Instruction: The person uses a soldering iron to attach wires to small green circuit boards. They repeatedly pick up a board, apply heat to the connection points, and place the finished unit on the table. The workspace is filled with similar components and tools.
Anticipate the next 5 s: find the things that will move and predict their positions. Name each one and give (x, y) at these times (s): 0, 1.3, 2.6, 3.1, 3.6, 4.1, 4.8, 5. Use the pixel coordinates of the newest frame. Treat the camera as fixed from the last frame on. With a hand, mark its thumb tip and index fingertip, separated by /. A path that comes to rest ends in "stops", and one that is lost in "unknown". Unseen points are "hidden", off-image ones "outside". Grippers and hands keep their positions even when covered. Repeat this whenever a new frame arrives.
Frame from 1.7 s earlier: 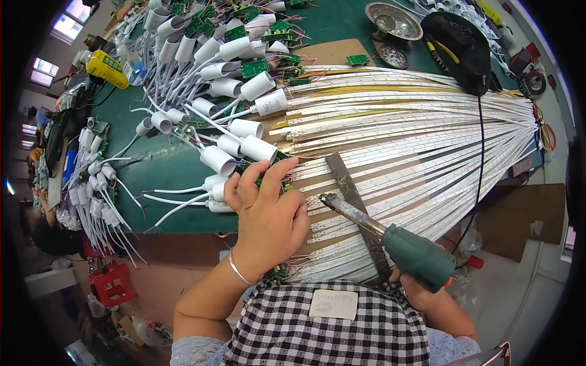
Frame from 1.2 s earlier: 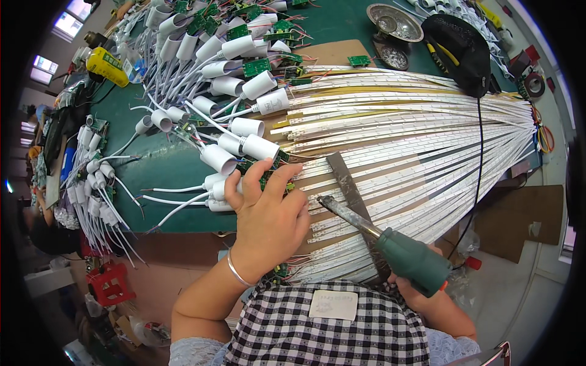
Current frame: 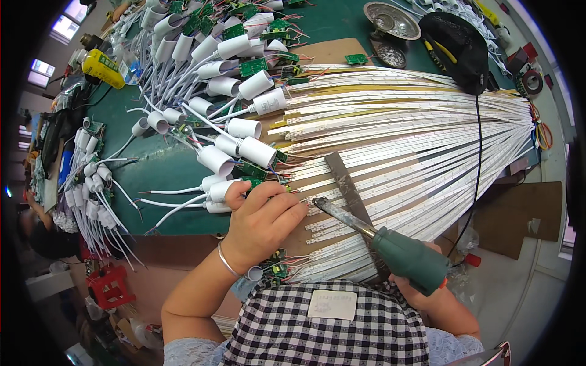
green soldering gun: (396, 249) (392, 249) (410, 241) (409, 241) (408, 240) (398, 250) (408, 253) (406, 251)
right hand: (390, 279)/(387, 260) (386, 278)/(385, 262) (394, 275)/(395, 261) (393, 274)/(394, 261) (395, 273)/(394, 259) (395, 271)/(389, 259) (402, 269)/(393, 255) (403, 267)/(393, 254)

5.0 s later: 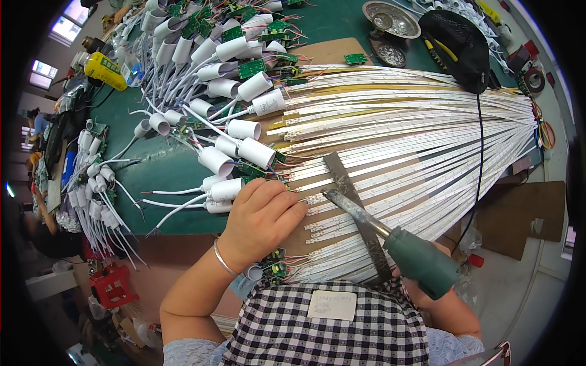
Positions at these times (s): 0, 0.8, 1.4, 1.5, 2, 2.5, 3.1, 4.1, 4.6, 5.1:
green soldering gun: (407, 251) (391, 249) (402, 246) (402, 246) (389, 247) (494, 160) (513, 133) (404, 250) (417, 249) (428, 248)
left hand: (296, 216)/(303, 205) (295, 215)/(302, 204) (295, 215)/(302, 205) (295, 215)/(302, 205) (295, 216)/(302, 205) (291, 213)/(300, 206) (294, 213)/(303, 204) (298, 211)/(305, 202) (300, 211)/(303, 203) (302, 204)/(303, 199)
right hand: (403, 267)/(393, 254) (387, 277)/(383, 259) (397, 269)/(391, 249) (397, 270)/(390, 248) (384, 275)/(382, 259) (479, 189)/(484, 164) (489, 156)/(487, 134) (398, 266)/(392, 258) (402, 267)/(397, 256) (410, 273)/(411, 251)

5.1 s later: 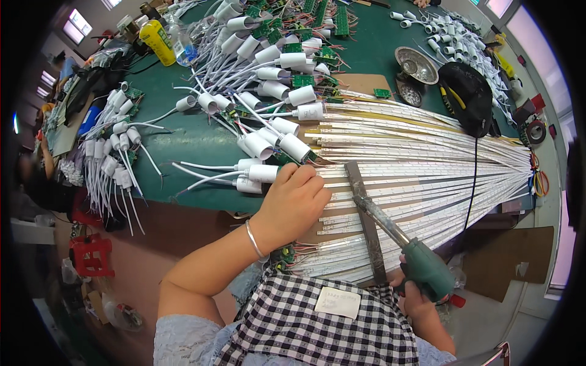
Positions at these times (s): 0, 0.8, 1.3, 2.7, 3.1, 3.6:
green soldering gun: (419, 260) (438, 250) (436, 249) (407, 264) (397, 268) (400, 266)
white end cap with cable and green circuit board: hidden (311, 45) (309, 46) (277, 165) stops
left hand: (317, 202)/(320, 197) (317, 76)/(319, 71) (312, 78)/(314, 80) (307, 216)/(314, 213) stops
right hand: (401, 281)/(403, 261) (421, 271)/(428, 244) (420, 272)/(427, 244) (397, 283)/(393, 265) (386, 280)/(382, 270) (384, 286)/(387, 266)

